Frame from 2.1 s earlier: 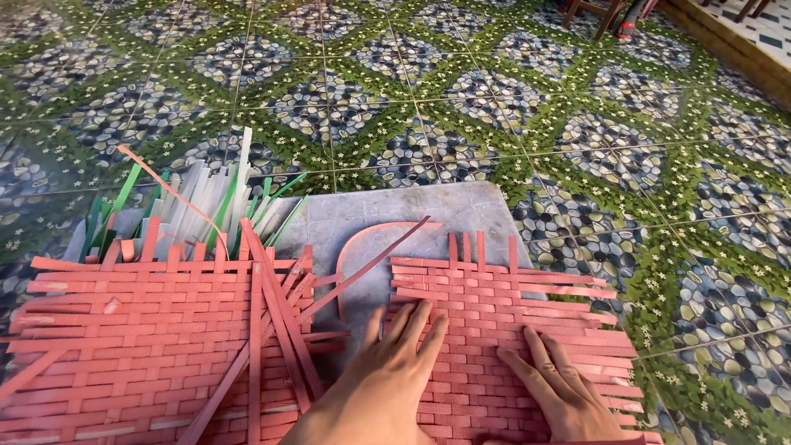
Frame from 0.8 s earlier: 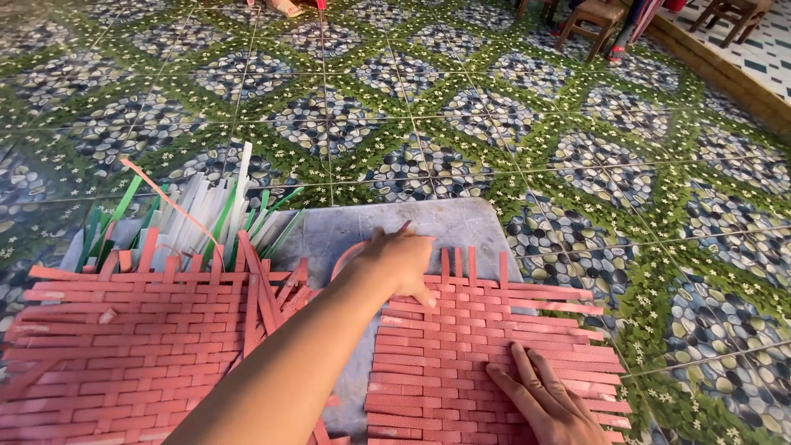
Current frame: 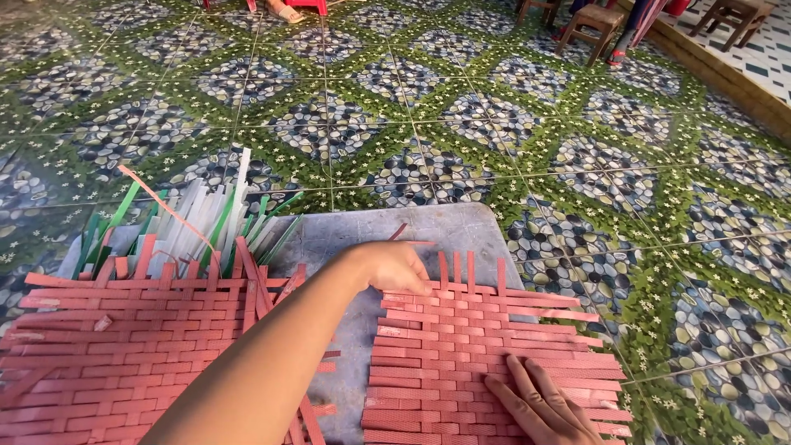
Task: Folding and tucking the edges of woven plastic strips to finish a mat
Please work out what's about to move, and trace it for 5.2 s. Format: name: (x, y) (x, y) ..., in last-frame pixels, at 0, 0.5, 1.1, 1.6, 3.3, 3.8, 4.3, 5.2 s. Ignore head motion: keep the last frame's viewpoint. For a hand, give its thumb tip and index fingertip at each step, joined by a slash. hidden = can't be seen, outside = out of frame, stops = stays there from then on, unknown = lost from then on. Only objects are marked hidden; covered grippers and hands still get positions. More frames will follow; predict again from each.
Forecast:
small pink woven mat: (467, 368) (467, 368) (467, 368) (467, 368) (508, 428) outside (494, 416) (477, 395)
left hand: (430, 294)/(427, 291) (427, 282)/(422, 285) (400, 279)/(432, 288) (496, 340)/(485, 286) (463, 439)/(486, 431) (533, 324)/(565, 291) (380, 337)/(395, 332) outside/(464, 437)
right hand: outside/(489, 377) outside/(490, 377) outside/(486, 374) outside/(489, 374) outside outside outside outside

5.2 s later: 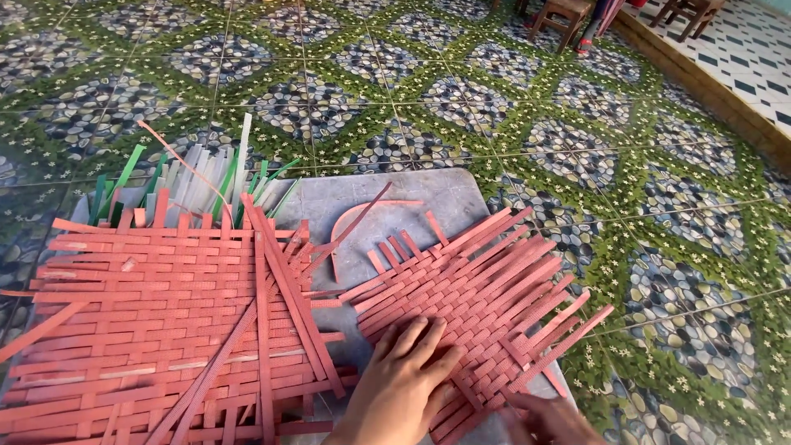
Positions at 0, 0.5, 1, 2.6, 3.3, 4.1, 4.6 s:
left hand: (450, 386)/(458, 349) (467, 417)/(450, 335) (460, 408)/(450, 337) (478, 426)/(457, 333) (485, 409)/(456, 338) (488, 430)/(459, 335) (482, 423)/(459, 338)
right hand: (505, 409)/(509, 392) (472, 410)/(478, 404) (472, 411)/(484, 414) (546, 409)/(536, 388) (503, 392)/(497, 377) outside/(515, 437) (503, 396)/(503, 400)

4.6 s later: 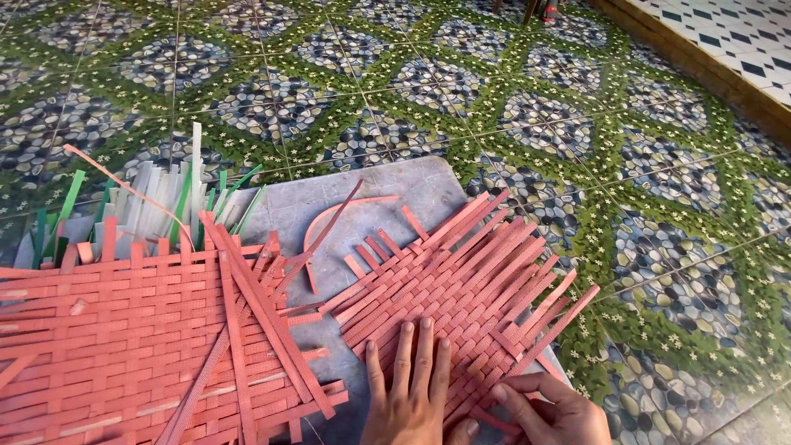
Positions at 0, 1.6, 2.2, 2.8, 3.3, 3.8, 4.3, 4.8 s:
small pink woven mat: (451, 311) (446, 309) (454, 310) (461, 311) (464, 308) (460, 304) (464, 309) (475, 316)
left hand: (479, 420)/(445, 338) (460, 394)/(455, 374) (369, 305)/(374, 283) (405, 355)/(449, 333) (409, 330)/(439, 331) (425, 337)/(442, 320) (422, 330)/(442, 329) (422, 328)/(460, 282)

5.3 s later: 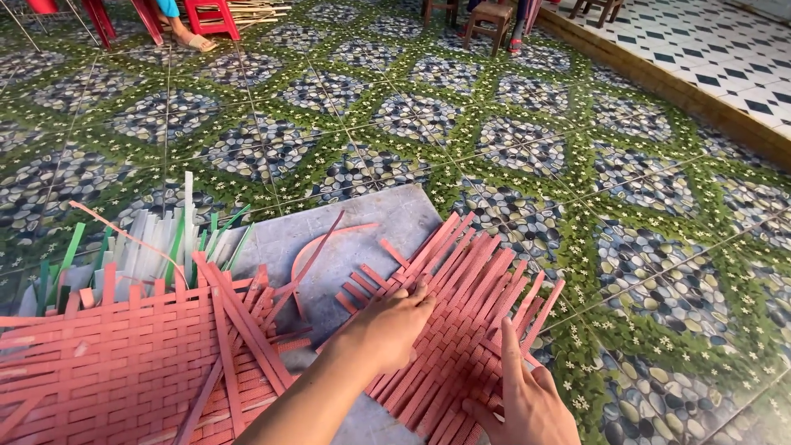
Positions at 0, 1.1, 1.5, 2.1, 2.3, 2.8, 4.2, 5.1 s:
left hand: (393, 341)/(437, 292) (402, 396)/(428, 340) (391, 413)/(417, 368) (437, 329)/(388, 334) (419, 379)/(429, 360) (402, 427)/(420, 369) (472, 408)/(440, 404) unknown
right hand: (466, 407)/(508, 319) outside/(485, 325) outside/(484, 327) outside/(485, 329) outside/(486, 328) outside/(483, 330) (464, 439)/(500, 337) (464, 432)/(499, 333)

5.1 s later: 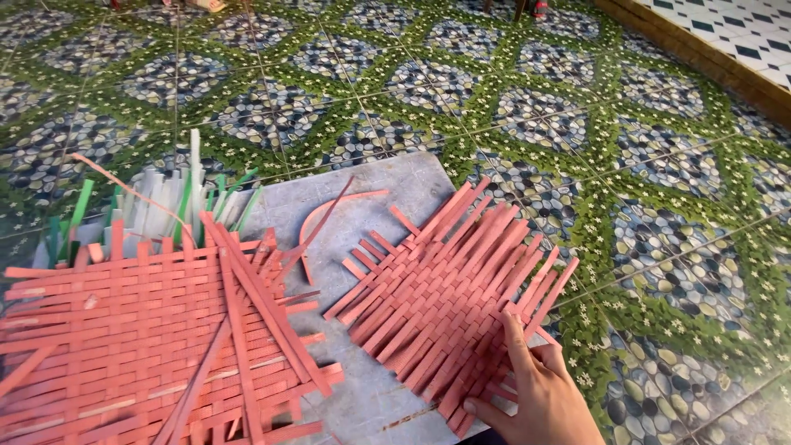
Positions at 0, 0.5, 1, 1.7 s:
loose pink plastic strip: (239, 344) (239, 344) (239, 344) (178, 400)
right hand: (465, 404)/(507, 308) (460, 394)/(490, 302) (483, 395)/(508, 310) (489, 381)/(518, 315)

